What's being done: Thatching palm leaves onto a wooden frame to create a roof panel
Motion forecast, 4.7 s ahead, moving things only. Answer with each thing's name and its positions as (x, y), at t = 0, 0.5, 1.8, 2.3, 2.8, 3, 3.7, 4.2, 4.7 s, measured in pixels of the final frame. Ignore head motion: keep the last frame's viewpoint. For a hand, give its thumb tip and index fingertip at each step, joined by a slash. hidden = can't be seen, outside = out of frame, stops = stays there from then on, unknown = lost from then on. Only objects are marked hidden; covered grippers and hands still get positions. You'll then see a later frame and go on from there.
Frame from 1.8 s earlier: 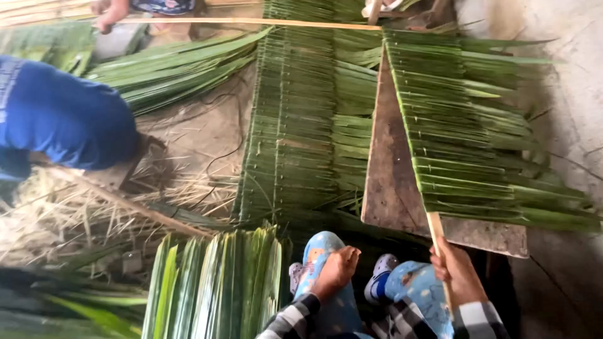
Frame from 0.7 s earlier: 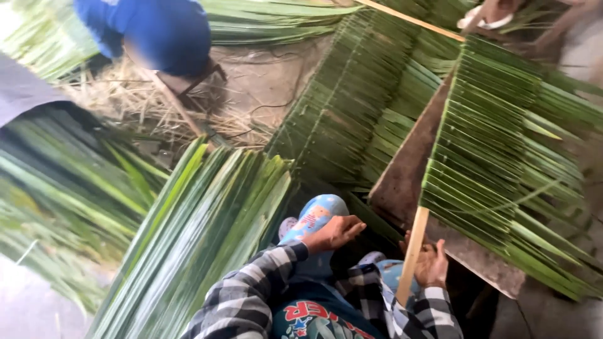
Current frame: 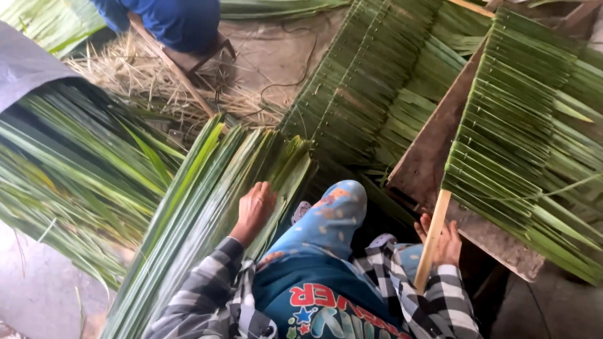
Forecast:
small bunch of long green palm leaves: hidden hidden (307, 202) (302, 227) (302, 227) (302, 227) (299, 228) (301, 225) (302, 221)
left hand: (274, 196)/(268, 192) (258, 199)/(252, 197) (300, 214)/(309, 201) (275, 227)/(265, 221) (267, 223)/(261, 218) (264, 217)/(260, 215) (261, 192)/(263, 187) (261, 192)/(270, 164) (264, 189)/(266, 181)
right hand: (456, 219)/(437, 213) (456, 216)/(440, 211) (308, 192)/(308, 182) (318, 207)/(314, 199) (320, 206)/(314, 200) (320, 205)/(314, 201) (317, 207)/(311, 200) (317, 205)/(310, 198) (314, 206)/(308, 195)

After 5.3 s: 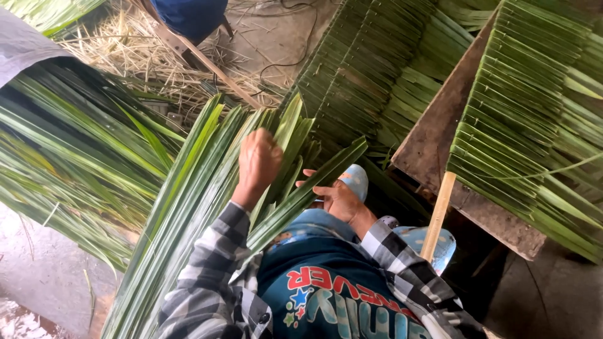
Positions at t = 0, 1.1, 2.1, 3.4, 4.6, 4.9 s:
small bunch of long green palm leaves: (297, 201) (302, 181) (295, 175) (272, 149) (372, 160) (378, 161)
left hand: (276, 148)/(270, 143) (293, 187)/(294, 177) (297, 174)/(300, 157) (333, 177)/(336, 150) (423, 196)/(447, 188) (426, 193)/(443, 185)
right hand: (313, 189)/(306, 170) (345, 135)/(344, 130) (366, 142)/(366, 126) (396, 154)/(396, 155) (475, 206)/(465, 207) (472, 199)/(465, 201)

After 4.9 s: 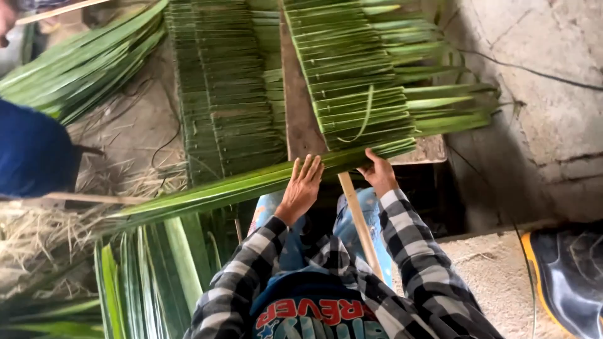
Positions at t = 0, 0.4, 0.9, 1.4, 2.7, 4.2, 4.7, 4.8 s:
small bunch of long green palm leaves: (273, 179) (277, 179) (280, 177) (282, 178) (303, 184) (381, 151) (391, 165) (393, 163)
left hand: (319, 179)/(324, 164) (332, 175)/(336, 155) (336, 173)/(340, 154) (337, 174)/(340, 155) (342, 152)/(331, 164) (337, 148)/(332, 151) (334, 145)/(330, 148) (332, 143)/(330, 151)
right hand: (368, 145)/(368, 148) (370, 146)/(371, 149) (370, 149)/(367, 157) (346, 151)/(351, 158) (345, 154)/(353, 158) (375, 139)/(379, 151) (379, 154)/(382, 163) (379, 153)/(383, 161)

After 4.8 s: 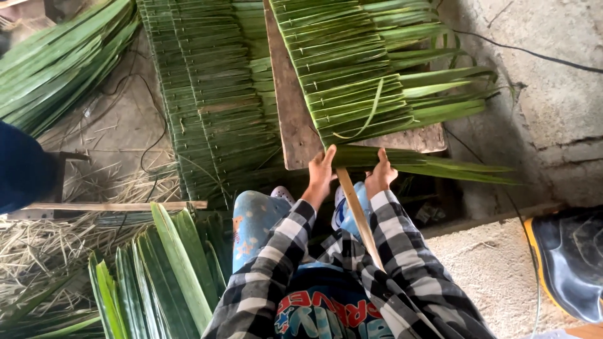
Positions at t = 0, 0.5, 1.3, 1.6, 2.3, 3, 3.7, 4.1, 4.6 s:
palm thatch panel on wooden stick: (349, 68) (356, 75) (349, 76) (349, 76) (349, 76) (344, 77) stops
small bunch of long green palm leaves: (398, 160) (401, 150) (390, 143) (386, 145) stops
thin green stitching strip: (371, 115) (371, 115) (371, 115) (371, 115) (371, 115) (371, 115) (334, 136) stops
left hand: (335, 144)/(332, 152) (331, 170)/(351, 174) (325, 150)/(341, 161) (333, 150)/(329, 157) (332, 143)/(330, 145) (347, 110)/(377, 105) (330, 137)/(327, 138) stops
right hand: (383, 148)/(386, 157) (386, 139)/(394, 157) (382, 135)/(387, 151) (378, 137)/(380, 147) (358, 135)/(356, 143) (343, 142)/(345, 156) (337, 141)/(347, 150) stops

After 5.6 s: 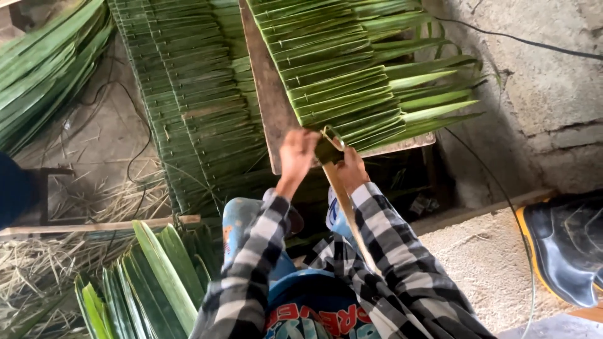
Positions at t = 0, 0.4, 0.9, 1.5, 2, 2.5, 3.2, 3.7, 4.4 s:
palm thatch panel on wooden stick: (330, 73) (334, 74) (335, 73) (329, 74) (332, 76) (328, 75) (332, 79) (328, 84) (327, 87)
small bunch of long green palm leaves: (377, 137) (379, 136) (379, 136) (377, 140) (379, 141) (374, 142) (379, 148) (374, 150) (367, 154)
thin green stitching strip: (332, 136) (340, 128) (335, 133) (331, 137) (331, 138) (329, 139) (327, 145) (330, 147) (333, 183)
left hand: (319, 137)/(313, 137) (325, 147)/(326, 147) (316, 179)/(320, 159) (325, 162)/(329, 155) (324, 163)/(327, 161) (327, 161)/(332, 159) (333, 154)/(330, 158) (350, 164)/(350, 160) (383, 250)/(383, 244)
right hand: (335, 159)/(339, 151) (338, 133)/(343, 137) (335, 136)/(345, 143) (331, 136)/(344, 149) (332, 142)/(342, 149) (332, 142)/(342, 151) (327, 167)/(334, 149) (335, 156)/(326, 160) (332, 149)/(314, 159)

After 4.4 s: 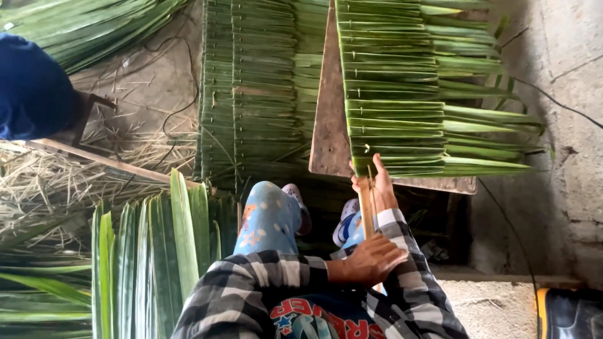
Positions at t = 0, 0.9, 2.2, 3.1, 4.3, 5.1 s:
palm thatch panel on wooden stick: (396, 94) (400, 88) (394, 84) (394, 79) stops
left hand: (403, 260)/(405, 254) (416, 266)/(420, 259) (294, 212)/(305, 208) (252, 224)/(250, 217) (190, 255)/(171, 250) (172, 245)/(167, 245)
right hand: (378, 154)/(356, 157) (374, 163)/(371, 147) (391, 188)/(373, 194) (397, 191)/(375, 188) (389, 190)/(368, 188) (392, 189)/(370, 187)

